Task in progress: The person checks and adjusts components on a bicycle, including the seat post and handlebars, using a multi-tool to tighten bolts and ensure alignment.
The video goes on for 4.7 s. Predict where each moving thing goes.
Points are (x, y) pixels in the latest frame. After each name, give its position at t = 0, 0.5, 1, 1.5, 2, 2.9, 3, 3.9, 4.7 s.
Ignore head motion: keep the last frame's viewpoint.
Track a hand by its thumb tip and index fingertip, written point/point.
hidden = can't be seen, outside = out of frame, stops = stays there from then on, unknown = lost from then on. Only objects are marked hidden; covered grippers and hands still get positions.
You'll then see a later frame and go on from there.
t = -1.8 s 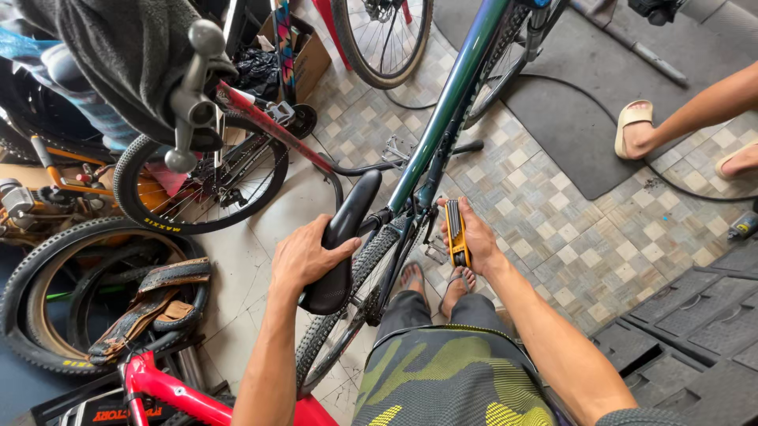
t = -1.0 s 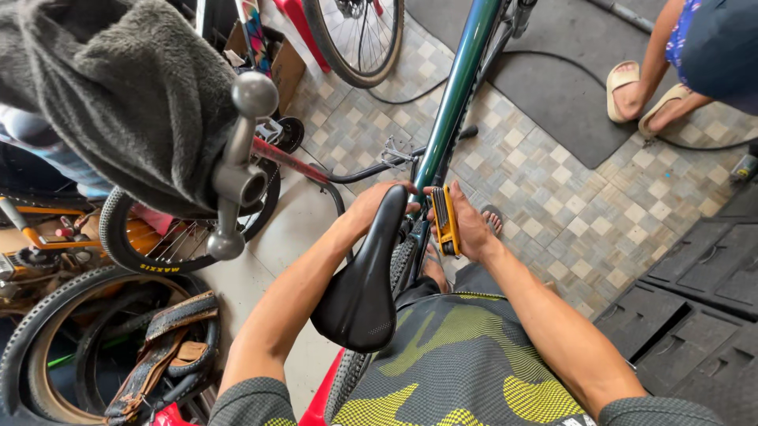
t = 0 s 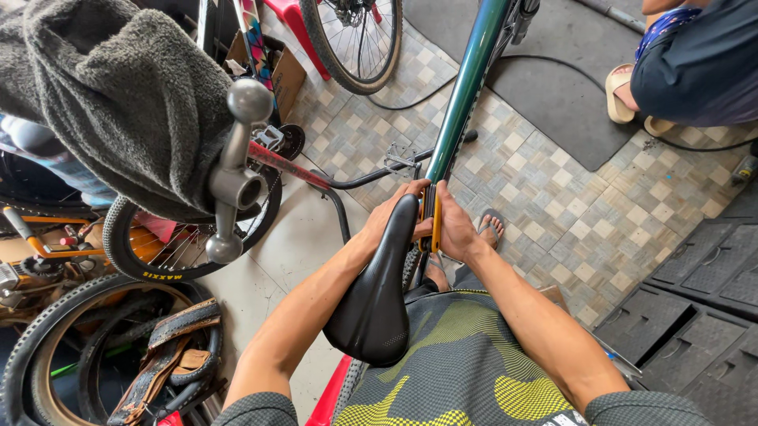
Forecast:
yellow folding hex multi-tool: (429, 218) (445, 220) (447, 225) (455, 254) (459, 258) (464, 266) (463, 264) (452, 262) (456, 255)
teal-green mountain bike: (462, 104) (462, 104) (456, 111) (450, 124) (450, 127) (452, 127) (450, 126) (451, 125) (449, 110)
left hand: (432, 224)/(426, 182) (426, 220)/(422, 198) (415, 219)/(417, 211) (401, 220)/(398, 215) (397, 236)/(393, 232) (405, 241)/(403, 236) (406, 235)/(403, 236) (403, 233)/(402, 232) (397, 225)/(405, 223)
right hand: (442, 183)/(417, 190) (428, 200)/(424, 203) (420, 220)/(429, 216) (432, 246)/(422, 231) (436, 248)/(430, 242) (436, 242)/(427, 251) (437, 240)/(427, 251) (432, 260)/(426, 246) (444, 240)/(435, 248)

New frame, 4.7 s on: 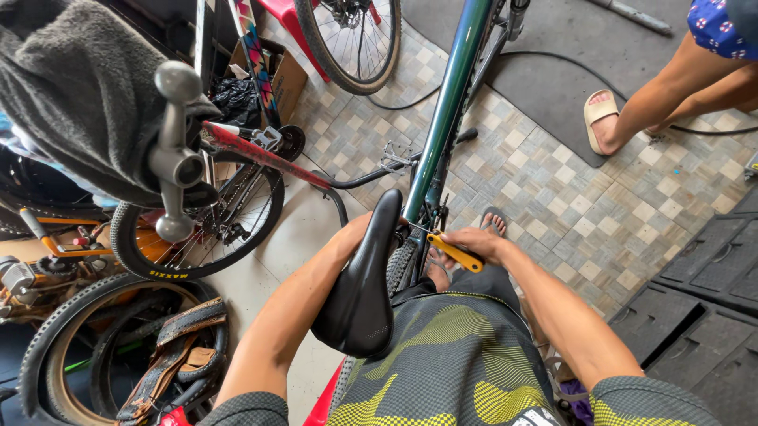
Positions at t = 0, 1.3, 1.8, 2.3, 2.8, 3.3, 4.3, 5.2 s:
yellow folding hex multi-tool: (456, 253) (462, 248) (449, 241) (455, 230) (455, 234) (454, 233) (453, 229) (453, 225)
teal-green mountain bike: (448, 109) (455, 91) (457, 89) (462, 89) (463, 91) (465, 91) (462, 89) (454, 94)
right hand: (444, 237)/(436, 246) (453, 233)/(452, 245) (453, 245)/(454, 226) (457, 249)/(456, 222) (455, 246)/(459, 233) (459, 246)/(451, 220) (453, 239)/(449, 220) (461, 235)/(456, 213)

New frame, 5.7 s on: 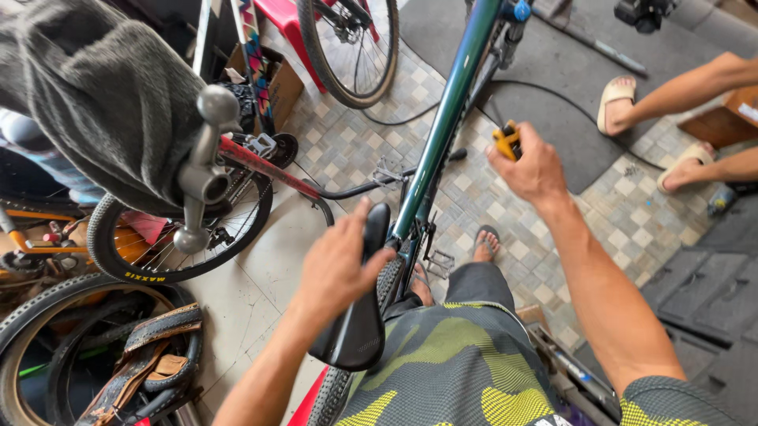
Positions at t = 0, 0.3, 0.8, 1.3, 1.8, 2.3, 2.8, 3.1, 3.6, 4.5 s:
yellow folding hex multi-tool: (508, 142) (534, 46) (598, 1) outside outside outside outside outside outside (392, 12)
teal-green mountain bike: (448, 121) (454, 119) (461, 105) (466, 94) (474, 103) (477, 95) stops
left hand: (388, 256)/(360, 200) (405, 251)/(373, 203) (499, 130)/(458, 112) (492, 59)/(467, 54) outside outside outside outside (401, 3)/(370, 5) (397, 13)/(388, 25)
right hand: (489, 149)/(510, 141) (513, 55)/(535, 33) outside outside outside outside outside outside outside/(356, 8) outside/(359, 18)

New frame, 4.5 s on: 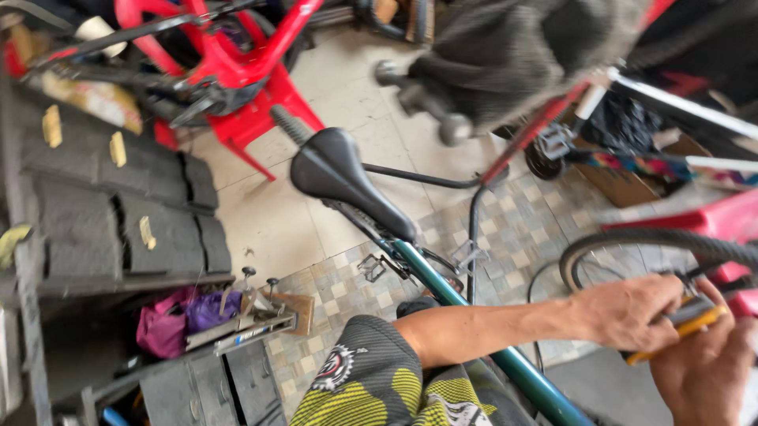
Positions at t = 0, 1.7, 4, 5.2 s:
yellow folding hex multi-tool: (678, 327) outside hidden outside
left hand: (672, 331)/(660, 312) outside/(724, 422) outside outside
right hand: (756, 320)/(696, 285) outside outside outside

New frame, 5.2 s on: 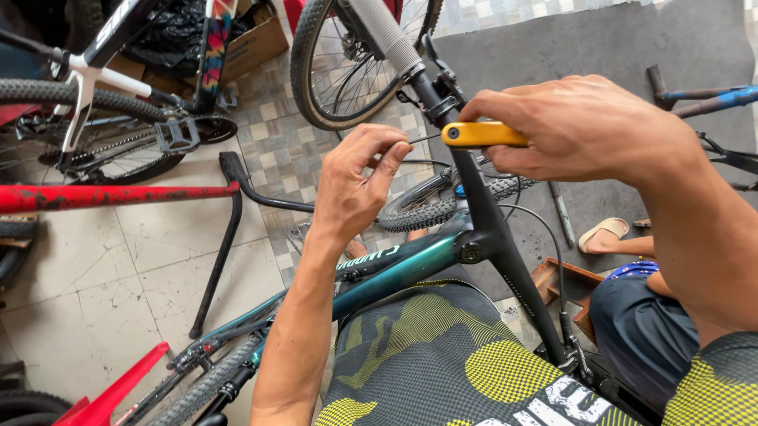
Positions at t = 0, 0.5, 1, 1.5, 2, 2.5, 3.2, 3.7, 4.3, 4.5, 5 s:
yellow folding hex multi-tool: (488, 135) (491, 128) (473, 99) (453, 91) (419, 72) (427, 75) (438, 93) (426, 96) (424, 94) (414, 99) (425, 110)
teal-green mountain bike: (373, 288) (373, 288) (373, 288) (373, 288) (373, 288) (373, 288) (373, 288) (341, 312) (349, 321) (349, 316) (364, 325)
left hand: (405, 147)/(405, 142) (404, 147)/(409, 137) (397, 124)/(404, 101) (415, 113)/(416, 96) (417, 113)/(418, 97) (415, 110)/(418, 95) (423, 114)/(428, 99) (440, 130)/(432, 85) (428, 127)/(433, 89) (429, 122)/(425, 89) (431, 134)/(426, 109)
right hand: (503, 153)/(469, 112) (510, 142)/(487, 104) (489, 120)/(468, 74) (467, 111)/(461, 75) (392, 105)/(383, 42) (401, 105)/(413, 46) (416, 126)/(428, 72) (426, 120)/(411, 66) (404, 119)/(417, 60) (405, 127)/(403, 73) (398, 135)/(406, 80)

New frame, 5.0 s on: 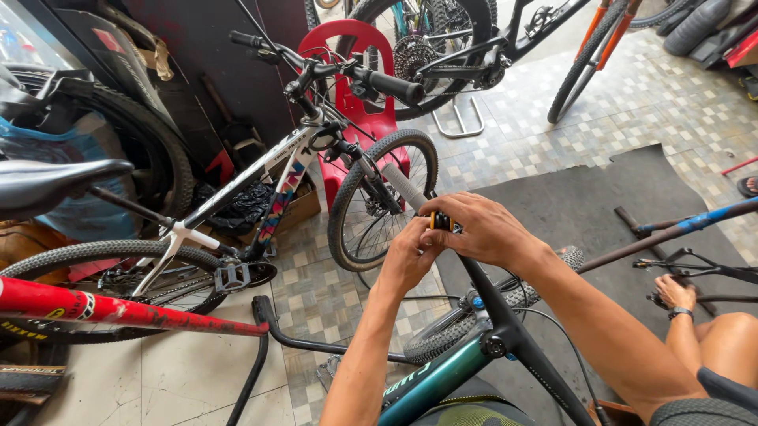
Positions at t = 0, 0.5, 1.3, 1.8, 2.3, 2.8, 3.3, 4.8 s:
yellow folding hex multi-tool: (441, 222) (444, 212) (442, 221) (444, 223) (445, 218) (437, 233) (457, 253) (459, 266)
left hand: (443, 242)/(437, 226) (442, 237)/(443, 218) (437, 243)/(434, 216) (448, 245)/(438, 222) (448, 243)/(433, 214) (430, 242)/(434, 221) (440, 235)/(444, 219) (436, 229)/(446, 223)
right hand: (427, 238)/(427, 208) (432, 228)/(437, 197) (416, 213)/(426, 220) (421, 214)/(432, 229) (420, 206)/(430, 220) (438, 247)/(445, 226) (448, 275)/(470, 225) (441, 248)/(444, 254)

